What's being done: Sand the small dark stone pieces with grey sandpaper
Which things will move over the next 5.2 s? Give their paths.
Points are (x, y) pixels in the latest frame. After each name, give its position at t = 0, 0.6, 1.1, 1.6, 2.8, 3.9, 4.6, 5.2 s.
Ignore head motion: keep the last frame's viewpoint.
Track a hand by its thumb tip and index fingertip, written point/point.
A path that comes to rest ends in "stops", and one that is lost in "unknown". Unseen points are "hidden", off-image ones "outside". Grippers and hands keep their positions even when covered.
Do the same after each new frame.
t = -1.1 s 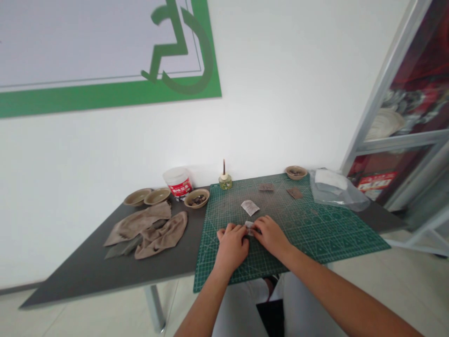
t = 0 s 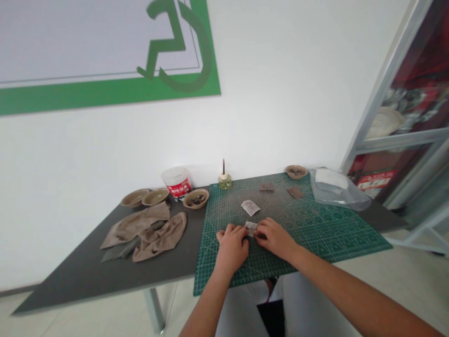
grey sandpaper piece: (251, 227) (251, 226) (250, 228) (272, 226) (274, 219) (265, 223) (263, 226) (262, 227)
small dark stone piece: hidden hidden (230, 232) (235, 232) (244, 226) (256, 227) stops
left hand: (244, 240)/(250, 239) (245, 235)/(251, 231) (238, 227)/(238, 230) (241, 230)/(241, 231) (248, 229)/(251, 225) (260, 235)/(263, 224) (257, 235)/(258, 226) (258, 234)/(257, 228)
right hand: (255, 235)/(256, 236) (252, 233)/(250, 229) (249, 239)/(249, 220) (269, 229)/(266, 220) (269, 220)/(272, 217) (264, 225)/(268, 218) (261, 232)/(264, 232) (261, 230)/(258, 230)

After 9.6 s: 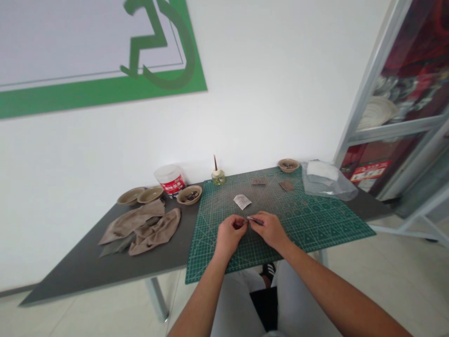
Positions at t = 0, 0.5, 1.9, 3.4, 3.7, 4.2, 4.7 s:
grey sandpaper piece: (255, 220) (253, 222) (253, 220) (259, 220) (261, 223) (263, 227) (263, 227)
small dark stone piece: (246, 220) (245, 222) (244, 221) (247, 215) (260, 209) (264, 212) hidden
left hand: (246, 226)/(245, 225) (247, 226)/(246, 225) (246, 226)/(245, 226) (248, 216)/(248, 213) (258, 213)/(262, 210) (263, 220)/(266, 213) (259, 226)/(262, 225)
right hand: (250, 224)/(246, 223) (250, 223)/(247, 224) (249, 224)/(245, 223) (260, 215)/(258, 206) (260, 212)/(257, 211) (270, 208)/(272, 207) (267, 216)/(267, 213)

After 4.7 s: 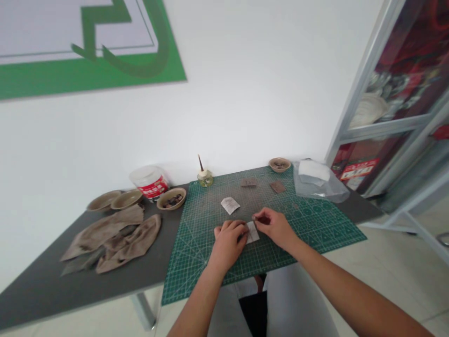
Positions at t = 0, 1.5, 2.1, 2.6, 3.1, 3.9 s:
grey sandpaper piece: (252, 232) (248, 232) (247, 233) (246, 232) (247, 231) (216, 211)
left hand: (247, 235)/(250, 233) (243, 237)/(243, 233) (243, 237)/(243, 232) (243, 237)/(243, 232) (244, 237)/(243, 231) (222, 218)/(221, 216)
right hand: (255, 223)/(255, 220) (250, 235)/(252, 239) (249, 234)/(250, 238) (250, 232)/(251, 235) (250, 232)/(251, 235) (265, 214)/(263, 209)

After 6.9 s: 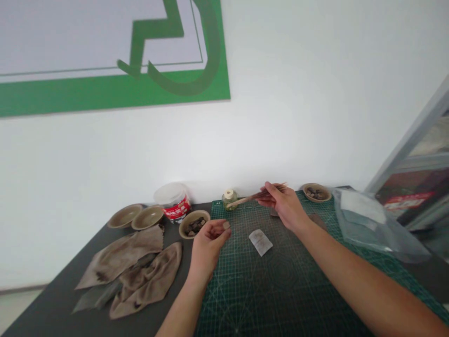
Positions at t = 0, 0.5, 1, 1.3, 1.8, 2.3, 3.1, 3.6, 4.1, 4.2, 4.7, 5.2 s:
small dark stone piece: (227, 226) (244, 229) (234, 240) (225, 251) (218, 254) (217, 253) (274, 206) (313, 203) (311, 191) hidden hidden hidden
brown-handled brush: (251, 198) (267, 218) (256, 197) (246, 187) (240, 186) (231, 187) stops
tan bowl of dark stones: (316, 193) (316, 193) (316, 193) (316, 193) (316, 193) (316, 193) (316, 193) (316, 193) (316, 193) (316, 193) (316, 190) (285, 205)
left hand: (231, 231)/(226, 223) (249, 236)/(243, 226) (239, 246)/(234, 237) (230, 258)/(225, 249) (223, 261)/(217, 252) (222, 260)/(217, 252) (275, 212)/(274, 209) (312, 206)/(313, 204) (315, 194)/(312, 190) (318, 193)/(315, 190) (318, 197)/(316, 195) (283, 205)/(281, 203)
right hand: (267, 184)/(261, 189) (287, 205)/(280, 210) (272, 188)/(266, 193) (249, 181)/(247, 186) (242, 178)/(243, 183) (227, 181)/(231, 185) (322, 258)/(315, 259) (333, 272)/(326, 272) stops

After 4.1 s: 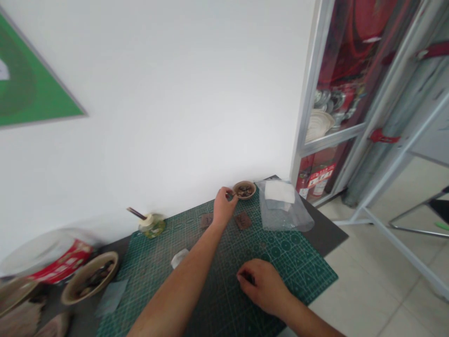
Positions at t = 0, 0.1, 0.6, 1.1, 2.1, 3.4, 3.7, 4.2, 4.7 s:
tan bowl of dark stones: (244, 190) (244, 190) (243, 191) (216, 214) (211, 219) (211, 213) stops
tan bowl of dark stones: (91, 278) (91, 278) (91, 278) (91, 278) (87, 278) (91, 267) (94, 271) stops
small dark stone piece: hidden hidden hidden hidden hidden hidden hidden (100, 257) (153, 283)
left hand: (236, 197)/(234, 194) (239, 195)/(237, 192) (241, 199)/(240, 197) (210, 217)/(209, 215) (114, 278)/(111, 269) (121, 258)/(125, 256) (115, 263)/(119, 261) (110, 257)/(111, 251) (154, 289)/(160, 275)
right hand: (242, 278)/(239, 280) (242, 279)/(239, 280) (243, 277)/(240, 280) (243, 279)/(239, 281) (210, 230)/(219, 207) (217, 250)/(220, 232) (219, 251)/(222, 235) (220, 250)/(222, 238) (222, 251)/(222, 241)

